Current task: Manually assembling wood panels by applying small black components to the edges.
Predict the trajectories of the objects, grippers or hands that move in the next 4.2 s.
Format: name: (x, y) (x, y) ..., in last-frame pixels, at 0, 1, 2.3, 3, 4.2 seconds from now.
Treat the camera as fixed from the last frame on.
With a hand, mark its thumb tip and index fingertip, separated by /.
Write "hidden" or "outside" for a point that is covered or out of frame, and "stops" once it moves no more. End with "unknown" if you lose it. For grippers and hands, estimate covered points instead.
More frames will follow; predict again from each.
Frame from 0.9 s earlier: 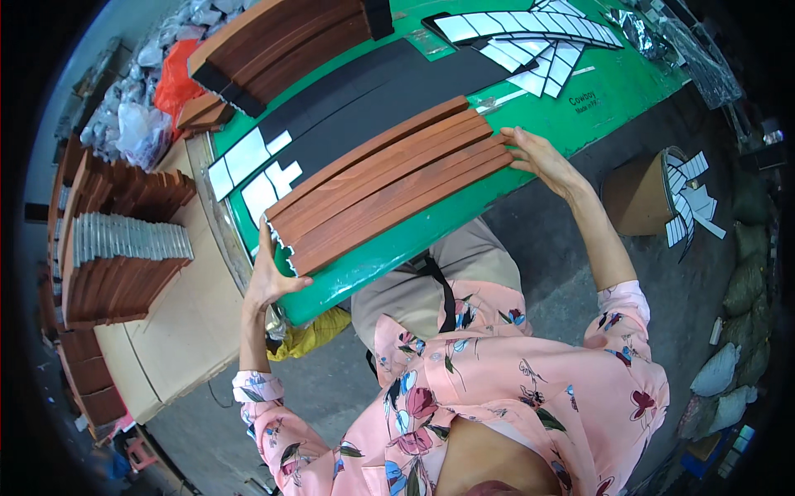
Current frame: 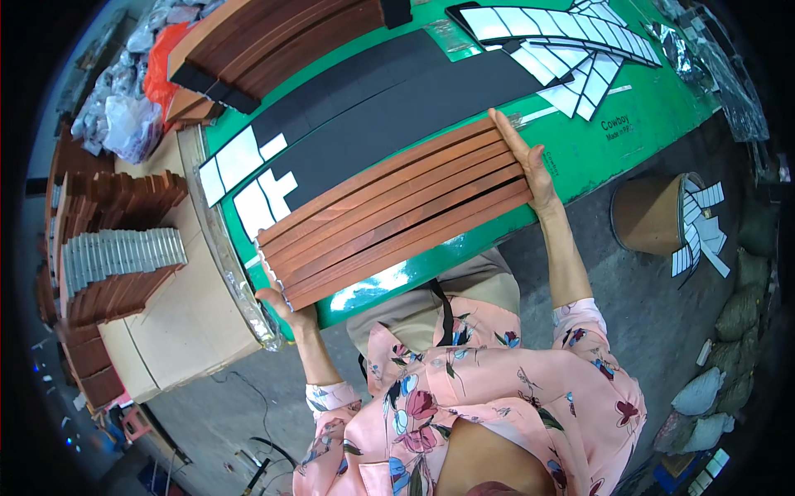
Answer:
bundle of curved wood panels: (397, 208) (376, 231) (375, 233) (380, 231) outside
left hand: (250, 298)/(259, 246) (253, 293)/(259, 263) (305, 349)/(257, 264) (327, 323)/(265, 259) (127, 42)/(154, 55)
right hand: (544, 148)/(495, 116) (502, 134)/(483, 133) (514, 230)/(470, 137) (508, 222)/(478, 131) outside

